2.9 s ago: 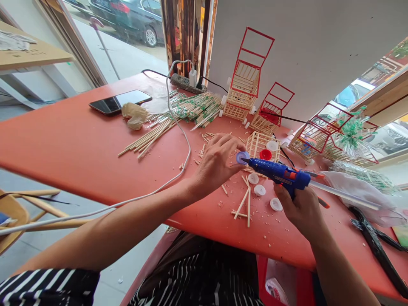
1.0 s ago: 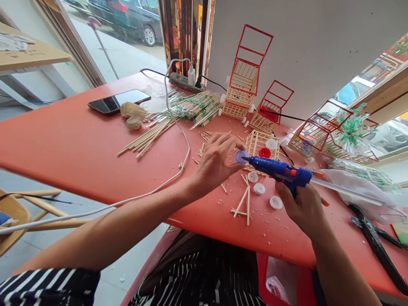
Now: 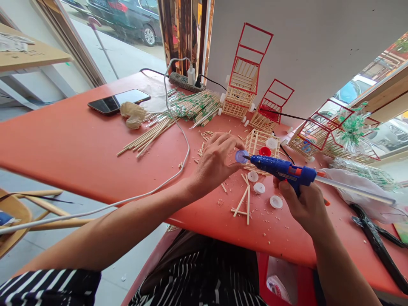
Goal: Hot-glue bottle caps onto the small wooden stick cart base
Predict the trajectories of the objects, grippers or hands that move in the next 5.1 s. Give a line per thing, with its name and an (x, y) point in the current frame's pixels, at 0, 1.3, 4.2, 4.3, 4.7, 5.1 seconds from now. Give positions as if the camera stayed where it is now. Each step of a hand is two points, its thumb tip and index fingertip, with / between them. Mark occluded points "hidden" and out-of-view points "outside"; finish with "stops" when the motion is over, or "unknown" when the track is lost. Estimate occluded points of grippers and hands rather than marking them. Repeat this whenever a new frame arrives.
blue hot glue gun: hidden (284, 170) (285, 168) (295, 165) (302, 161) (302, 161)
left hand: (244, 160)/(243, 153) (245, 160)/(242, 154) (243, 159)/(245, 155) (243, 160)/(244, 152) (244, 158)/(243, 147) (248, 157)/(245, 145)

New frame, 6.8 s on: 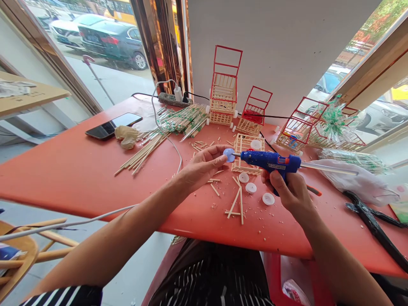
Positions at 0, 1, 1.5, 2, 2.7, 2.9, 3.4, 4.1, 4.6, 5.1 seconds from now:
blue hot glue gun: (272, 162) (275, 161) (274, 161) (271, 161) (272, 161) (272, 162) (273, 160) (270, 162) (294, 156) (267, 165)
left hand: (230, 156)/(231, 150) (234, 165)/(235, 153) (229, 157)/(231, 148) (229, 156)/(230, 149) (229, 156)/(230, 149) (229, 156)/(230, 149) (230, 156)/(231, 150) (229, 156)/(230, 149) (232, 160)/(228, 150) (225, 159)/(227, 148)
right hand: (269, 170)/(262, 182) (270, 171)/(266, 184) (270, 170)/(266, 183) (268, 171)/(262, 183) (268, 171)/(263, 184) (268, 172)/(262, 183) (268, 171)/(264, 183) (267, 172)/(265, 183) (290, 164)/(275, 177) (263, 175)/(264, 186)

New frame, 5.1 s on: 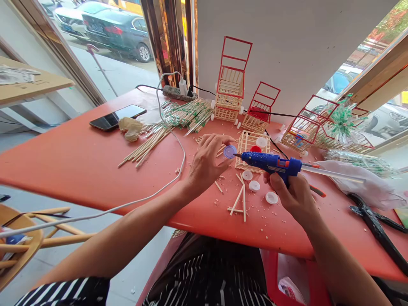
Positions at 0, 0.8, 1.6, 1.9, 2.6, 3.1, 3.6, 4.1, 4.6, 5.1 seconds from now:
blue hot glue gun: (273, 164) (269, 166) (268, 165) (269, 165) (268, 167) (269, 166) (277, 160) (316, 145) (345, 143) (344, 141)
light blue bottle cap: (229, 152) (232, 156) (232, 157) (231, 157) (231, 157) (231, 155) (230, 152) (232, 145) (256, 132) (254, 135)
left hand: (230, 155)/(233, 144) (234, 159)/(238, 150) (233, 159)/(237, 151) (233, 157)/(236, 150) (232, 158)/(236, 151) (231, 157)/(234, 149) (231, 156)/(231, 142) (235, 148)/(230, 134) (254, 137)/(253, 122) (252, 140)/(252, 126)
right hand: (269, 174)/(268, 185) (260, 175)/(281, 192) (261, 173)/(280, 189) (261, 173)/(281, 189) (260, 175)/(279, 190) (262, 174)/(282, 190) (276, 168)/(273, 184) (331, 150)/(303, 163) (365, 143)/(322, 158) (365, 146)/(321, 158)

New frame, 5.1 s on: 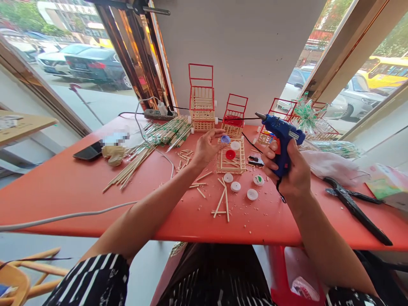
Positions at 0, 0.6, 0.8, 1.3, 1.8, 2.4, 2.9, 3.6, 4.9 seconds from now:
blue hot glue gun: (283, 133) (284, 133) (286, 132) (292, 129) (290, 131) (279, 138) (249, 153) (251, 153) (248, 158)
white bottle cap: (228, 178) (228, 178) (228, 178) (229, 178) (228, 176) (226, 174) (233, 173) (233, 169) (231, 171)
left hand: (227, 144)/(225, 132) (227, 145)/(225, 135) (224, 145)/(222, 134) (225, 176)/(228, 178) (226, 179)/(226, 185) (224, 176)/(220, 177) (231, 176)/(230, 172) (236, 169)/(237, 163) (238, 173)/(236, 167)
right hand: (293, 135)/(275, 150) (292, 132)/(275, 149) (294, 132)/(277, 148) (300, 130)/(283, 146) (300, 131)/(280, 147) (267, 147)/(264, 155) (228, 171)/(240, 170) (231, 167)/(242, 171) (229, 171)/(238, 175)

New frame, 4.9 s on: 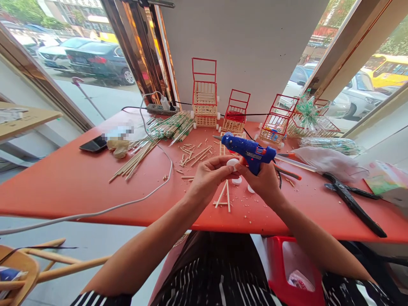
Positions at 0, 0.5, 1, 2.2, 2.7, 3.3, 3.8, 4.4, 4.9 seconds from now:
blue hot glue gun: (250, 150) (251, 150) (245, 151) (245, 151) (240, 155) (255, 149) (247, 157) (241, 159) (240, 159)
white bottle cap: (233, 164) (236, 160) (231, 158) (232, 158) (229, 161) (212, 156) (207, 150) (210, 155) (210, 156)
left hand: (240, 165)/(238, 160) (236, 163)/(237, 157) (233, 159)/(232, 158) (235, 163)/(234, 157) (238, 162)/(235, 165) (215, 163)/(212, 150) (212, 156)/(212, 139) (213, 160)/(214, 145) (212, 160)/(214, 146)
right hand: (231, 163)/(240, 168) (233, 161)/(241, 166) (230, 163)/(237, 167) (231, 161)/(236, 164) (227, 164)/(235, 168) (245, 160)/(241, 162) (239, 166)/(245, 173) (232, 166)/(244, 176) (230, 166)/(250, 179)

